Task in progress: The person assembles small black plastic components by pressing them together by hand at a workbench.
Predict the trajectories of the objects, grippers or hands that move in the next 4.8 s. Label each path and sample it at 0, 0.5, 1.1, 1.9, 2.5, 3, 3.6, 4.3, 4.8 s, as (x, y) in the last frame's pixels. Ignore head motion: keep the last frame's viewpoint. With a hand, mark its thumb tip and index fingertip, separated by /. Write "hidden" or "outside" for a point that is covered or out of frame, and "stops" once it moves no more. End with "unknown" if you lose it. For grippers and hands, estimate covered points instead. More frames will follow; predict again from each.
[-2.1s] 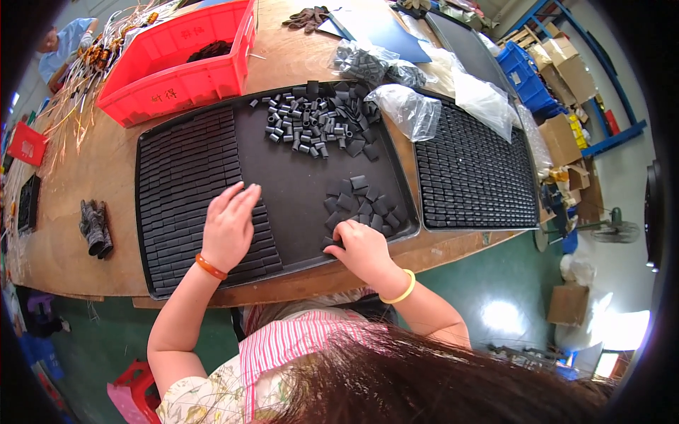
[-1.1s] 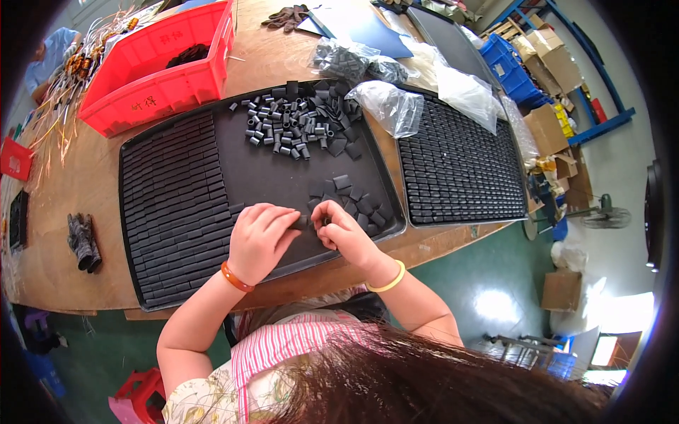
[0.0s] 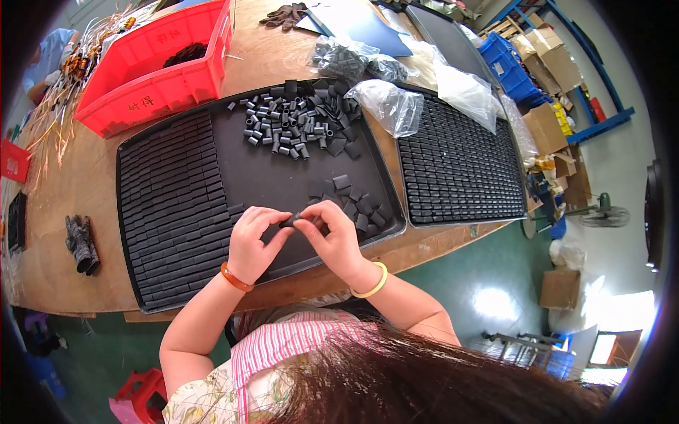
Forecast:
flat black sleeve: (286, 222) (280, 217) (221, 193) hidden hidden hidden hidden hidden hidden
flat black sleeve: hidden hidden hidden (327, 204) (283, 221) (276, 215) (279, 220) (287, 220) (286, 223)
small dark cylindrical core: hidden hidden hidden hidden hidden hidden (312, 209) (296, 214) (292, 221)
left hand: (288, 230)/(286, 217) (278, 225)/(276, 213) (227, 213)/(230, 195) (269, 209)/(283, 193) (291, 230)/(289, 205) (282, 223)/(281, 199) (281, 226)/(284, 210) (288, 231)/(288, 216) (289, 232)/(290, 212)
right hand: (298, 223)/(304, 215) (305, 223)/(306, 220) (324, 223)/(327, 222) (323, 210)/(333, 202) (293, 220)/(298, 218) (306, 225)/(304, 211) (312, 212)/(308, 202) (298, 225)/(304, 216) (295, 228)/(301, 220)

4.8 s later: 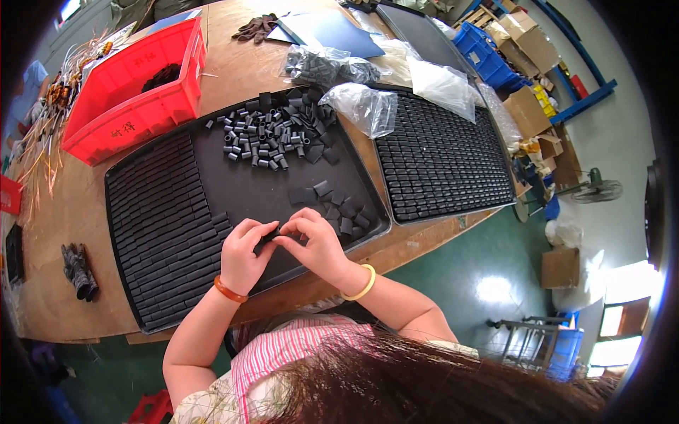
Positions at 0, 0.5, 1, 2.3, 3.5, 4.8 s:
flat black sleeve: (272, 234) (238, 217) (202, 205) (216, 211) stops
flat black sleeve: (259, 247) (263, 236) (263, 236) (273, 227) (271, 221) (267, 225)
small dark cylindrical core: (277, 231) (244, 216) hidden hidden hidden hidden
small dark cylindrical core: hidden hidden hidden hidden (291, 150) (274, 222)
handful of dark cylindrical cores: hidden hidden hidden hidden (307, 169) (298, 218)
left hand: (275, 242)/(274, 223) (243, 224)/(238, 214) (209, 220)/(216, 206) (274, 237)/(271, 220) stops
right hand: (280, 238)/(285, 230) (292, 232)/(295, 225) (294, 234)/(295, 230) (293, 202)/(297, 181) (298, 149)/(294, 150) (276, 225)/(284, 221)

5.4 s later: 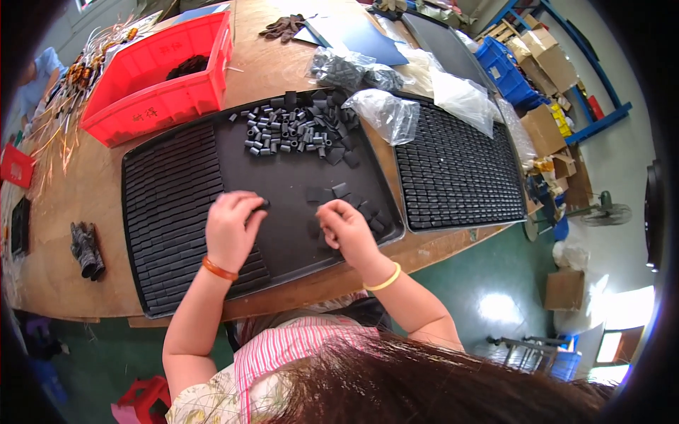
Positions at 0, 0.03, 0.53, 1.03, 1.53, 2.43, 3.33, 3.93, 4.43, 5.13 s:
flat black sleeve: (260, 206) (253, 200) (219, 189) (230, 196) stops
small dark cylindrical core: hidden hidden hidden hidden hidden hidden hidden (317, 215) (296, 223) (291, 226)
handful of dark cylindrical cores: (332, 230) (337, 232) (370, 236) hidden hidden hidden hidden hidden hidden hidden
pile of flat black sleeves: (348, 214) (348, 214) (348, 214) (352, 218) (340, 220) (297, 243) stops
left hand: (264, 215)/(261, 204) (254, 210)/(252, 200) (223, 208)/(230, 191) (291, 247)/(307, 219) (305, 259)/(311, 217) (272, 222)/(277, 211) (289, 236)/(283, 219) stops
right hand: (319, 214)/(317, 214) (325, 211)/(321, 212) (365, 210)/(355, 213) (359, 228)/(364, 210) (343, 202)/(338, 184) (305, 234)/(302, 223) (306, 225)/(303, 230) (312, 220)/(307, 216) (295, 229)/(306, 215) (296, 232)/(299, 225)

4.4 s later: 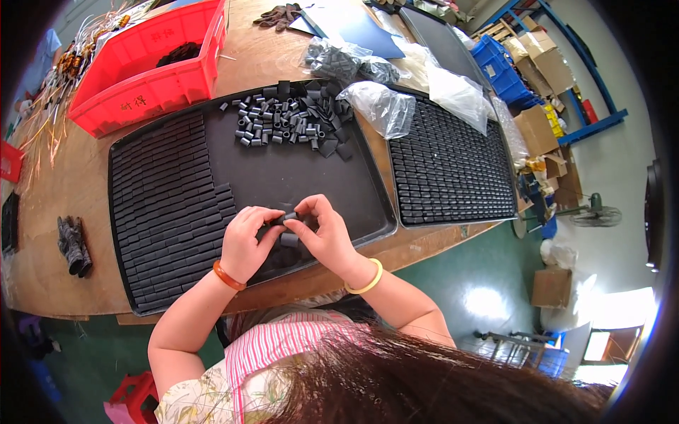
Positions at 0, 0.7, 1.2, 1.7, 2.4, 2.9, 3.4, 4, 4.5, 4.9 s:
flat black sleeve: (277, 219) (279, 221) (220, 182) (208, 176) (219, 182) (219, 182) (219, 182) (219, 182) hidden hidden
flat black sleeve: hidden hidden hidden hidden (280, 207) (269, 211) (267, 210) (269, 212) (215, 172) (208, 166)
small dark cylindrical core: (290, 216) (284, 220) (225, 180) hidden hidden hidden hidden hidden hidden hidden
small dark cylindrical core: hidden hidden hidden hidden hidden (307, 202) (282, 208) (276, 209) hidden hidden
left hand: (280, 228)/(278, 215) (279, 227)/(279, 214) (221, 186)/(222, 177) (215, 196)/(218, 177) (267, 219)/(279, 199) (272, 220)/(271, 202) (275, 219)/(270, 205) (273, 220)/(272, 204) (221, 177)/(220, 166) (213, 188)/(216, 164)
right hand: (288, 222)/(299, 208) (289, 226)/(292, 218) (317, 211)/(308, 212) (307, 200)/(304, 197) (280, 216)/(283, 209) (304, 209)/(302, 199) (282, 213)/(289, 200) (281, 217)/(283, 211) (309, 210)/(310, 211) (311, 207)/(313, 207)

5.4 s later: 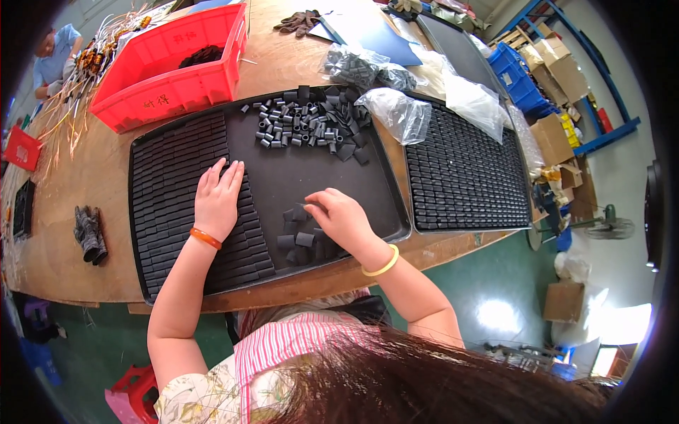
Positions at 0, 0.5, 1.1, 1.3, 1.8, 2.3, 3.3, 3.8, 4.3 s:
flat black sleeve: (301, 212) (301, 210) (282, 210) (277, 212) (286, 213) (285, 213) (231, 162) (224, 161) (237, 166)
small dark cylindrical core: hidden hidden (324, 218) (318, 218) (304, 208) (295, 211) (243, 163) hidden hidden
handful of dark cylindrical cores: hidden hidden (334, 231) (334, 236) (327, 228) (319, 220) hidden hidden hidden
left hand: (232, 188)/(240, 167) (231, 187)/(242, 167) (287, 220)/(289, 197) (285, 222)/(287, 205) (289, 225)/(291, 206) (288, 222)/(290, 203) (233, 172)/(239, 161) (228, 179)/(239, 163) (297, 218)/(298, 198)
right hand: (309, 208)/(313, 203) (305, 215)/(313, 209) (326, 211)/(320, 201) (322, 213)/(314, 202) (310, 201)/(304, 204) (295, 218)/(304, 209) (327, 209)/(328, 207) (312, 208)/(320, 196) (304, 210)/(310, 210)

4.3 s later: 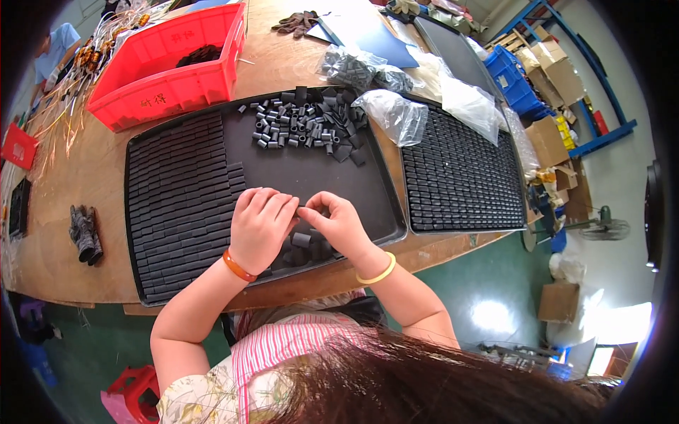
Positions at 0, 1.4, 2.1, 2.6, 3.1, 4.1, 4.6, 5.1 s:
flat black sleeve: (297, 212) (290, 209) (231, 157) (220, 158) (235, 165) stops
small dark cylindrical core: hidden hidden hidden hidden hidden hidden (311, 197) (292, 203)
left hand: (294, 219)/(296, 199) (291, 218)/(293, 202) (232, 164)/(233, 156) (221, 175)/(232, 157) (266, 188)/(275, 176) (285, 216)/(281, 195) (285, 212)/(279, 203) (287, 215)/(282, 201)
right hand: (302, 211)/(307, 211) (294, 216)/(304, 209) (305, 208)/(309, 206) (301, 211)/(304, 204) (296, 219)/(298, 207) (314, 201)/(307, 197) (312, 196)/(305, 196) (294, 211)/(300, 203)

